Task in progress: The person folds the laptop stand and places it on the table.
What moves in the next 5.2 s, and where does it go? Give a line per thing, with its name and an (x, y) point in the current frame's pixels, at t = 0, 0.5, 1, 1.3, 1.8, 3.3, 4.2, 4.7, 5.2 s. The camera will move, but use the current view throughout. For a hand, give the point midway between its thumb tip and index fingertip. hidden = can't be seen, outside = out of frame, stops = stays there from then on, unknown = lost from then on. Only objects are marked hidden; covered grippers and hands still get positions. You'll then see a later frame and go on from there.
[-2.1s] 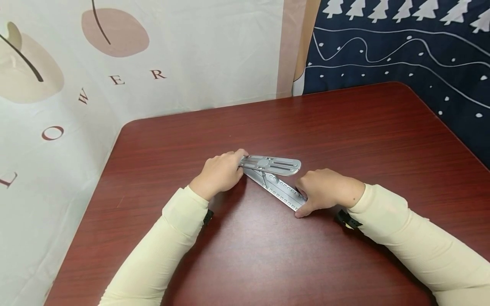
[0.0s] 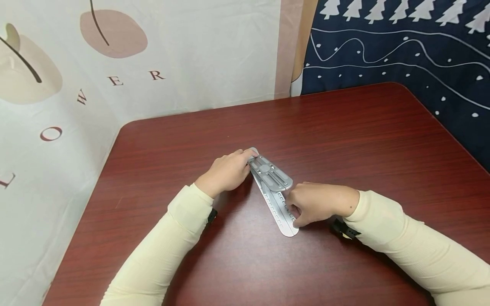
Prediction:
left hand: (247, 160) (249, 160) (252, 160) (255, 160) (255, 161) (256, 175) stops
right hand: (293, 222) (289, 223) (287, 222) (286, 222) (285, 222) (288, 184) (275, 175) stops

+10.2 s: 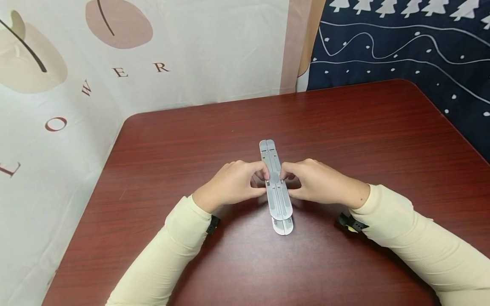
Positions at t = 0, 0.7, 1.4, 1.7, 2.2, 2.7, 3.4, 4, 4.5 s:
right hand: (278, 189) (279, 191) (277, 193) (277, 194) (278, 195) (278, 196) (278, 197) stops

